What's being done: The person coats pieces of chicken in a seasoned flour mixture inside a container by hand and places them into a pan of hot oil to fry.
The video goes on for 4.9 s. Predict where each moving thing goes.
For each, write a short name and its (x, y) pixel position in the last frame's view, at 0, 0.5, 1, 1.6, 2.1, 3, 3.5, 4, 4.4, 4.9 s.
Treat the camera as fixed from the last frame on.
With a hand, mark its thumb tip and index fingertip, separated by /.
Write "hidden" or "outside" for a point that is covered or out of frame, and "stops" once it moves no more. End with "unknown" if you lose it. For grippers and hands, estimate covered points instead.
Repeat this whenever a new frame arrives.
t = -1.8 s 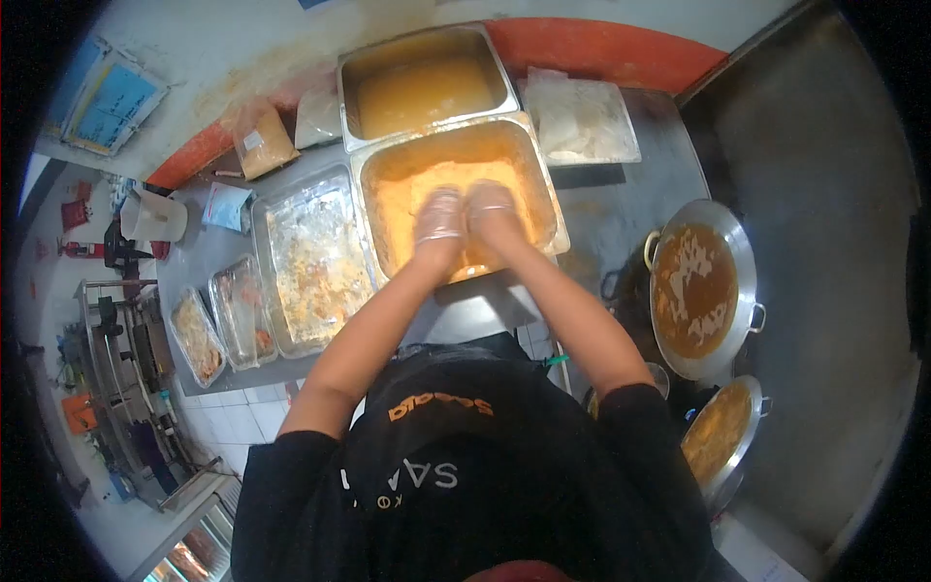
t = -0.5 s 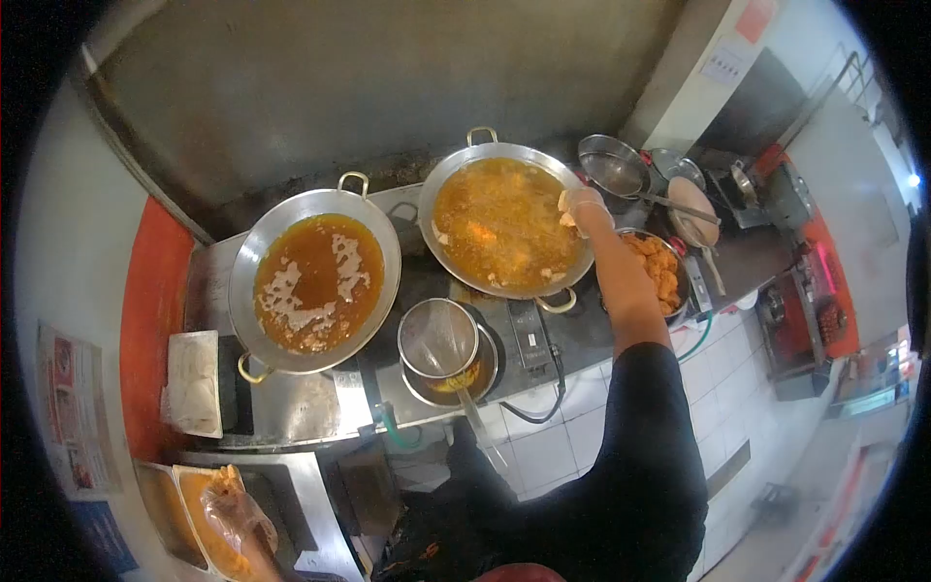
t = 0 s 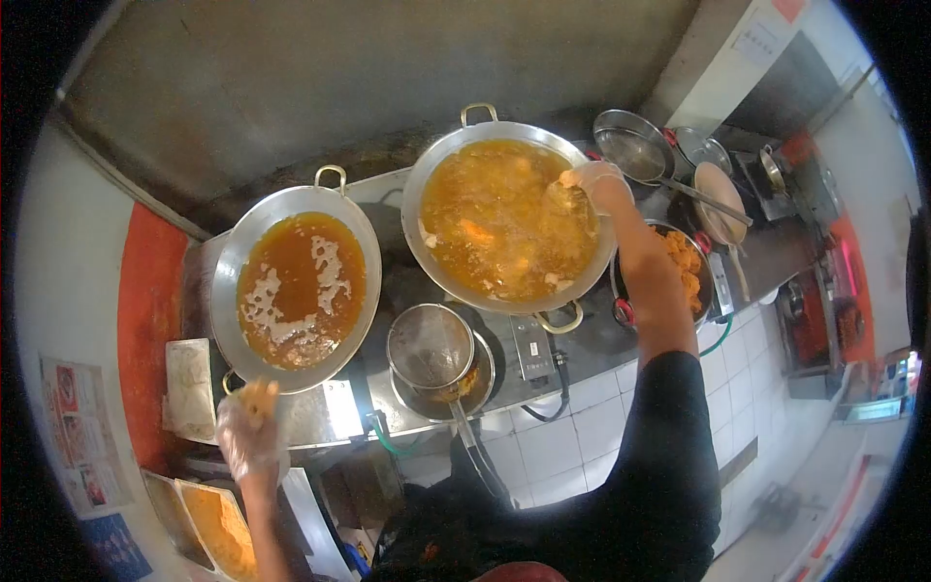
flour-coated chicken handful: (259, 396) (447, 200) hidden hidden hidden hidden hidden hidden hidden hidden
left hand: (270, 393)/(259, 390) (437, 204)/(433, 204) (416, 176)/(407, 174) (220, 574)/(206, 562) (258, 552)/(249, 544) (248, 539)/(244, 531) (257, 559)/(258, 556) (263, 552)/(257, 549) (260, 542)/(261, 539) (252, 539)/(251, 538)
right hand: (578, 189)/(580, 181) (677, 346)/(672, 336) (658, 410)/(655, 405) (223, 557)/(209, 547) (236, 506)/(234, 500) (231, 533)/(227, 534) (231, 524)/(230, 518) (218, 514)/(217, 508) stops

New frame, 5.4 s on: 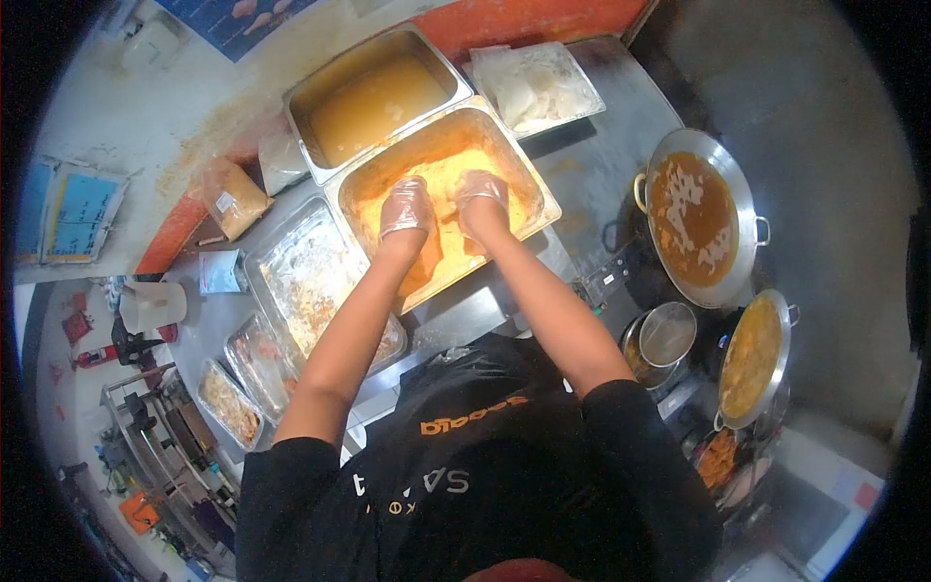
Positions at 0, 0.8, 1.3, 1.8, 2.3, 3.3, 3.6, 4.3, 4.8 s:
flour-coated chicken handful: hidden hidden (572, 182) (771, 376) (780, 431) (770, 377) hidden hidden hidden
flour-coated chicken handful: hidden hidden hidden hidden (606, 217) (537, 224) (737, 300) (745, 360) hidden
left hand: (436, 197)/(434, 196) (425, 209)/(421, 209) (585, 241)/(589, 228) (696, 312)/(707, 297) (628, 233)/(631, 207) (547, 228)/(542, 206) (733, 305)/(739, 297) (755, 353)/(756, 350) (702, 258)/(725, 227)
right hand: (456, 190)/(458, 192) (429, 201)/(433, 194) (568, 204)/(575, 202) (759, 376)/(761, 374) (778, 437)/(778, 434) (774, 380)/(773, 377) (797, 419)/(798, 415) (686, 514)/(688, 511) (738, 411)/(746, 403)

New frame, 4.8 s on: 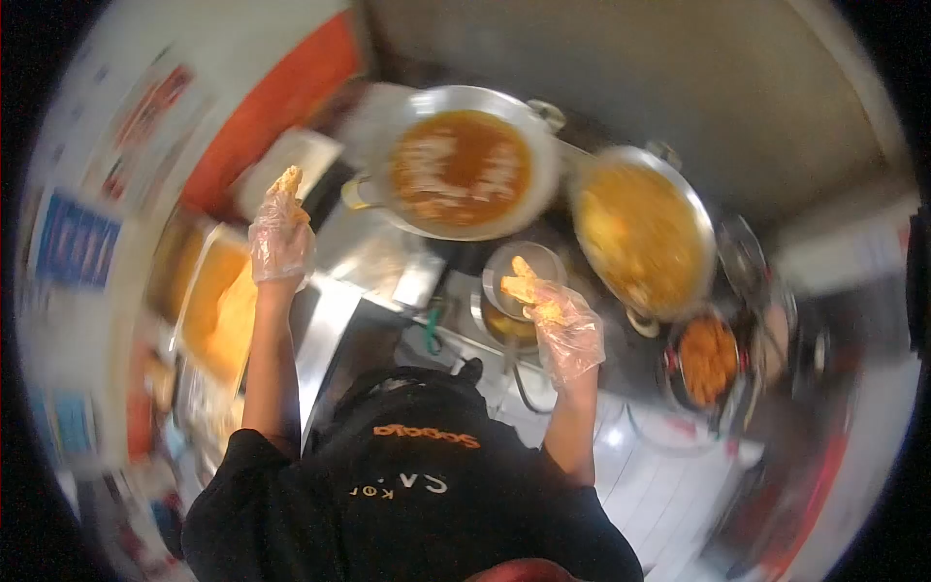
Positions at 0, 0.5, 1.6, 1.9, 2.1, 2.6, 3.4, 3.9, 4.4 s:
left hand: (301, 221)/(298, 180) (214, 329)/(208, 316) (230, 327)/(225, 321) (226, 323)/(227, 318) (229, 314)/(234, 318) (214, 321)/(211, 313) (225, 303)/(229, 301) (222, 293)/(225, 291) (241, 284)/(242, 284)
right hand: (538, 311)/(543, 293) (230, 287)/(229, 284) (255, 332)/(259, 327) (250, 287)/(246, 278) (256, 300)/(259, 296) (249, 287)/(247, 288) (258, 309)/(261, 300) (253, 285)/(255, 278) (259, 280)/(262, 278)

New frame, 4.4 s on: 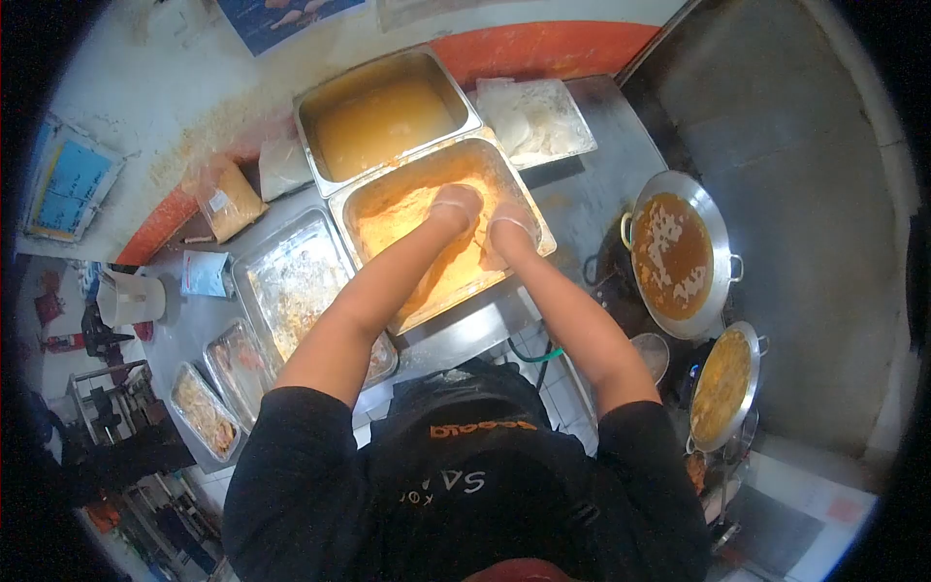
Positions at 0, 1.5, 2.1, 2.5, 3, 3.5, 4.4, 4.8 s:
flour-coated chicken handful: hidden hidden hidden (535, 243) (671, 384) (709, 430) hidden hidden
flour-coated chicken handful: hidden hidden hidden (384, 237) (445, 223) (638, 240) (754, 364) (749, 366)
left hand: (469, 207)/(465, 204) (438, 219)/(438, 217) (430, 234)/(429, 228) (395, 238)/(394, 233) (477, 216)/(471, 206) (643, 241)/(641, 223) (755, 365)/(754, 362) (751, 369)/(755, 364)
right hand: (497, 223)/(498, 222) (450, 206)/(449, 210) (439, 221)/(439, 228) (531, 252)/(531, 241) (745, 427)/(743, 426) (720, 436)/(719, 434) (662, 532)/(660, 525) (640, 548)/(636, 540)

